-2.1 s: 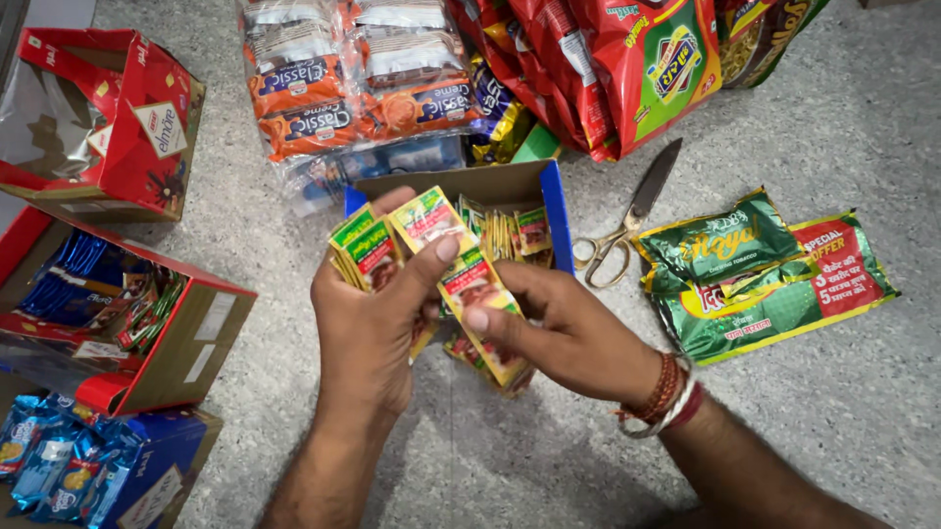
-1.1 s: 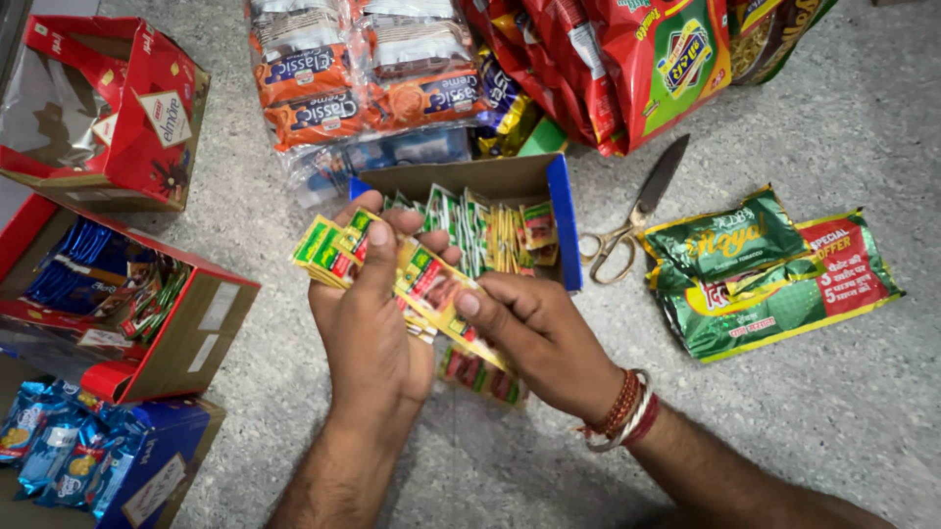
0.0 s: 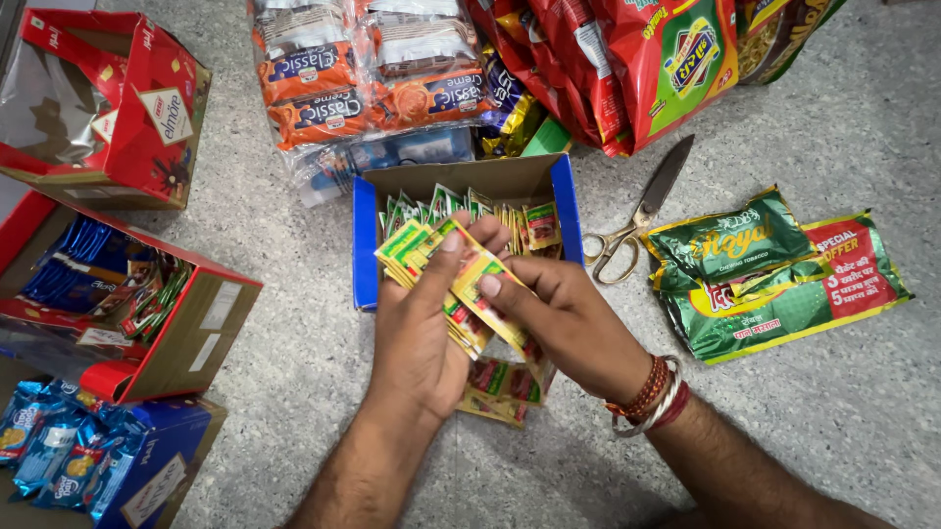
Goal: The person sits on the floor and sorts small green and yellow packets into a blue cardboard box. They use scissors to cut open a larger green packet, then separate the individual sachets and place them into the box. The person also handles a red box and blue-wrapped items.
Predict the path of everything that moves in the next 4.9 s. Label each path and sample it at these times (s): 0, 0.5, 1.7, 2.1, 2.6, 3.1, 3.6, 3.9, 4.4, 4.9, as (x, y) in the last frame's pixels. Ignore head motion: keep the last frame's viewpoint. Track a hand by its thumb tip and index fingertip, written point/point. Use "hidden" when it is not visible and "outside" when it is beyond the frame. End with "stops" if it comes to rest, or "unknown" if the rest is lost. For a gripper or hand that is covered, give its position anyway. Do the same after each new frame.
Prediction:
stack of yellow sachets: (429, 279) (405, 264) (380, 269) (372, 267) (375, 255) (376, 256) (382, 249) (378, 254) (375, 267) (441, 277)
strip of yellow sachets: (503, 316) (484, 323) (466, 336) (462, 335) (470, 323) (465, 324) (471, 309) (465, 314) (451, 331) (516, 273)
left hand: (449, 241)/(462, 221) (440, 234)/(444, 212) (388, 232)/(410, 224) (379, 230)/(398, 224) (392, 222)/(410, 211) (384, 220)/(403, 213) (398, 218)/(414, 210) (391, 218)/(408, 211) (347, 209)/(355, 204) (438, 231)/(466, 209)
right hand: (489, 285)/(482, 310) (470, 307)/(484, 345) (460, 314)/(481, 339) (453, 313)/(477, 334) (451, 317)/(457, 328) (450, 308)/(462, 322) (445, 326)/(445, 310) (445, 323)/(456, 319) (442, 341)/(461, 341) (513, 252)/(488, 252)

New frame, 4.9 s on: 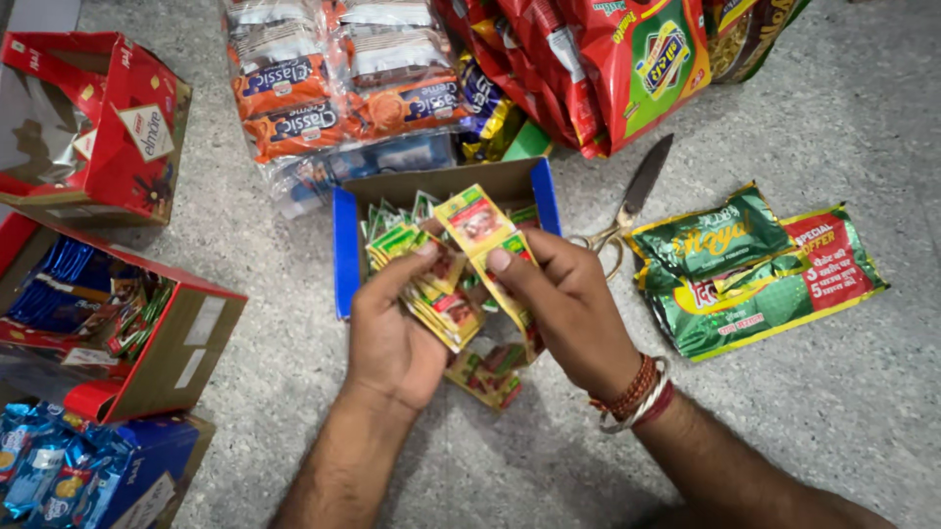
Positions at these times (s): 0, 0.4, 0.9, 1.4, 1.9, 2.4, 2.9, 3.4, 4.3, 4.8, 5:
stack of yellow sachets: (426, 285) (424, 277) (410, 276) (398, 263) (378, 257) (401, 260) (440, 282) (373, 252) (343, 255) (462, 287) (427, 264)
strip of yellow sachets: (500, 279) (481, 312) (476, 305) (465, 309) (454, 328) (511, 310) (501, 290) (460, 295) (496, 341) (521, 308) (490, 286)
left hand: (422, 240)/(449, 217) (450, 251)/(467, 237) (438, 252)/(448, 240) (425, 230)/(434, 230) (400, 232)/(417, 222) (413, 223)/(420, 226) (484, 255)/(491, 239) (411, 225)/(404, 198) (346, 210)/(358, 195) (509, 274)/(507, 255) (464, 241)/(468, 220)
right hand: (495, 258)/(472, 258) (461, 303)/(448, 299) (452, 305)/(463, 309) (454, 306)/(449, 324) (445, 312)/(460, 339) (510, 243)/(487, 260) (526, 230)/(499, 243) (465, 286)/(458, 302) (484, 277)/(483, 300) (527, 228)/(510, 246) (505, 241)/(487, 260)

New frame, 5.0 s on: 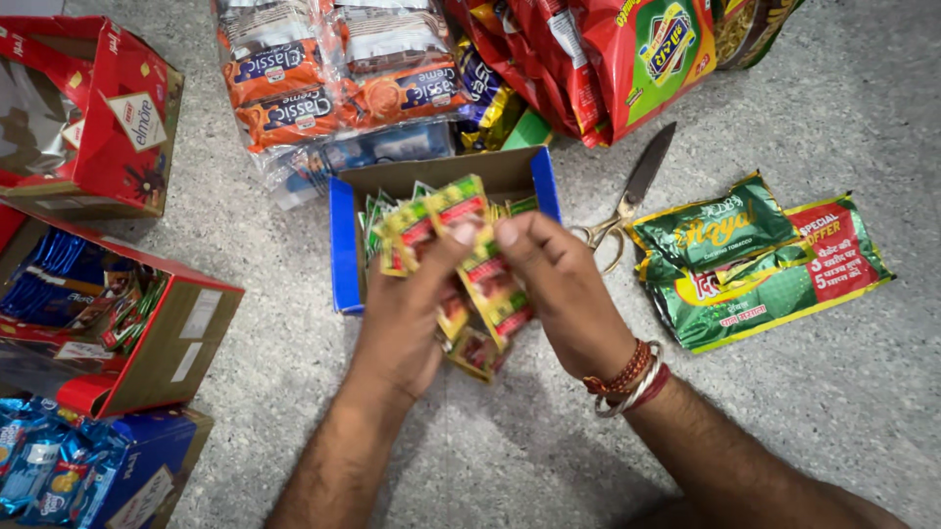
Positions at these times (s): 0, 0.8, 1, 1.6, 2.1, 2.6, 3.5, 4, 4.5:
stack of yellow sachets: (423, 257) (372, 248) (368, 248) (426, 263) (404, 255) (380, 246) (361, 248) (326, 246) (441, 267)
strip of yellow sachets: (488, 279) (460, 292) (459, 294) (510, 294) (484, 274) (471, 294) (467, 326) (521, 325) (508, 303)
left hand: (462, 234)/(465, 212) (397, 215)/(413, 193) (392, 221)/(408, 205) (462, 228)/(467, 229) (437, 217)/(443, 208) (438, 219)/(411, 200) (382, 216)/(391, 198) (326, 199)/(333, 197) (488, 246)/(491, 232)
right hand: (504, 234)/(485, 253) (459, 289)/(440, 299) (457, 287)/(444, 300) (499, 247)/(479, 254) (487, 248)/(480, 271) (466, 275)/(471, 306) (454, 291)/(476, 324) (516, 241)/(497, 267) (529, 224)/(497, 231)

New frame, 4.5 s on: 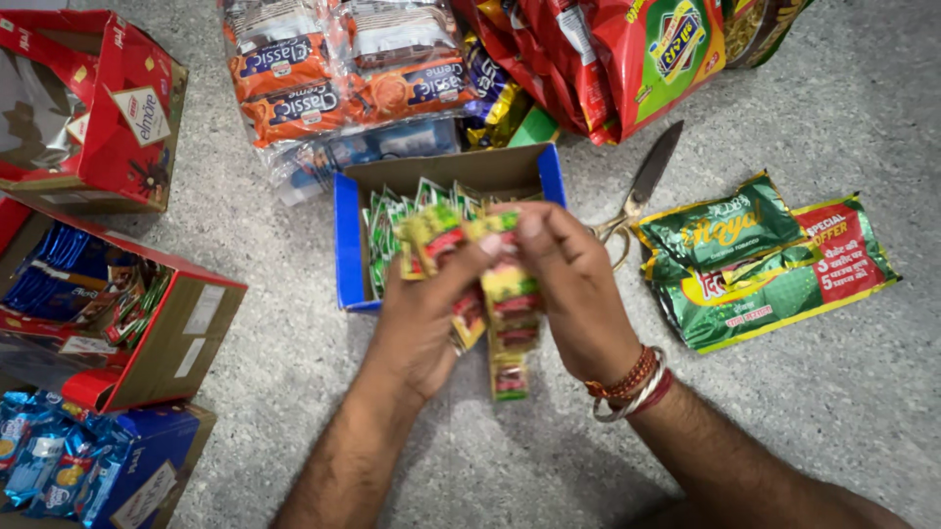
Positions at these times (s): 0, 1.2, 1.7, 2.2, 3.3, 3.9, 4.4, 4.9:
stack of yellow sachets: (441, 264) (364, 246) (359, 250) (350, 248) (354, 255) (373, 249) (357, 257) (352, 259)
strip of yellow sachets: (509, 301) (477, 312) (474, 312) (457, 302) (477, 329) (496, 329) (483, 337) (453, 308)
left hand: (488, 244)/(491, 229) (393, 214)/(398, 193) (385, 219)/(386, 202) (380, 218)/(380, 200) (378, 216)/(380, 194) (405, 218)/(411, 200) (381, 221)/(382, 203) (377, 220)/(377, 203)
right hand: (530, 222)/(498, 229) (464, 282)/(472, 315) (461, 280)/(464, 314) (456, 296)/(463, 317) (452, 294)/(458, 304) (456, 321)/(436, 315) (450, 296)/(447, 318) (441, 301)/(447, 305)

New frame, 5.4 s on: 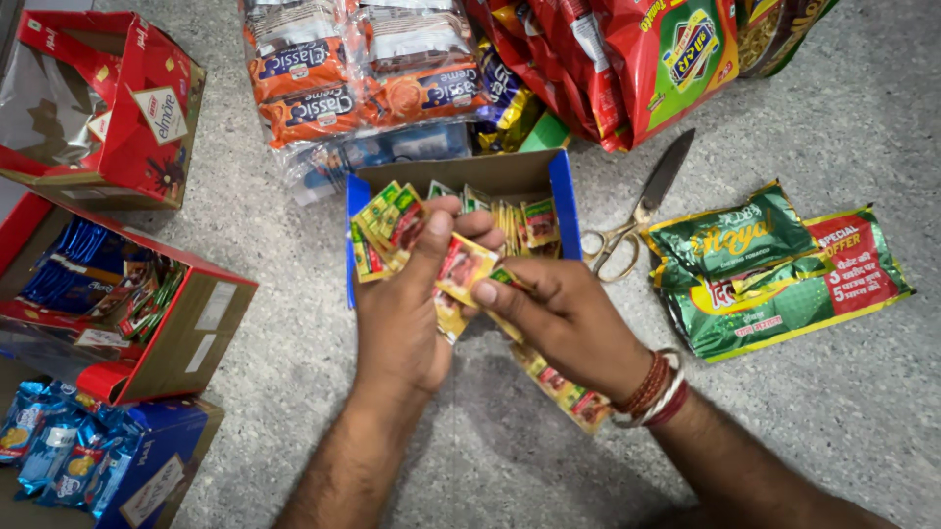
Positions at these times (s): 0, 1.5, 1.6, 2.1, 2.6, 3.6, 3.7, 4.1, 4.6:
stack of yellow sachets: (400, 247) (480, 266) (441, 254) (391, 235) (398, 244) (490, 271) (491, 271) (392, 236) (402, 238)
strip of yellow sachets: (518, 326) (534, 319) (520, 296) (486, 295) (493, 312) (540, 297) (540, 297) (474, 287) (498, 321)
left hand: (436, 221)/(448, 206) (532, 265)/(529, 243) (488, 234)/(495, 214) (445, 217)/(436, 193) (429, 221)/(438, 198) (538, 275)/(540, 250) (541, 279)/(542, 247) (426, 218)/(438, 195) (439, 222)/(448, 197)
right hand: (483, 291)/(486, 317) (578, 200)/(515, 201) (538, 220)/(500, 225) (477, 291)/(476, 314) (483, 281)/(482, 314) (568, 204)/(514, 202) (568, 204)/(511, 204) (483, 277)/(487, 300) (478, 288)/(469, 311)

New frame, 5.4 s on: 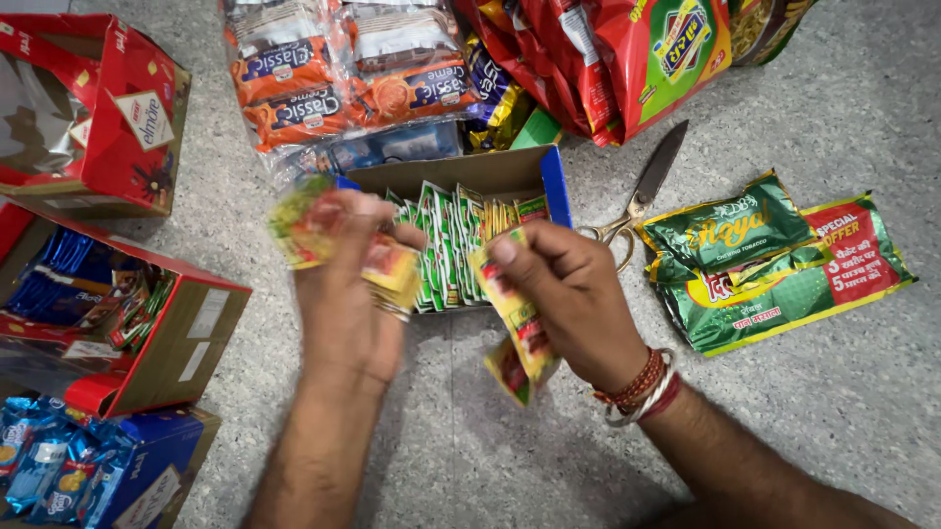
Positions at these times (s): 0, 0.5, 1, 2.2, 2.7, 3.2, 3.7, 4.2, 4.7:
stack of yellow sachets: (346, 244) (439, 264) (373, 245) (489, 277) (478, 273) (488, 286) (501, 289) (492, 319) (465, 273)
strip of yellow sachets: (515, 312) (506, 291) (458, 285) (525, 268) hidden hidden hidden hidden hidden
left hand: (366, 200)/(360, 198) (492, 242)/(494, 218) (426, 217)/(422, 198) (522, 266)/(528, 249) (496, 257)/(503, 238) (521, 290)/(526, 272) (548, 307)/(545, 290) (522, 299)/(529, 294) (450, 222)/(476, 220)
right hand: (503, 247)/(494, 269) (522, 219)/(490, 216) (466, 283)/(467, 313) (548, 206)/(501, 204) (508, 242)/(492, 203) (466, 294)/(466, 209) (525, 231)/(501, 241) (503, 258)/(478, 221) (461, 305)/(473, 222)

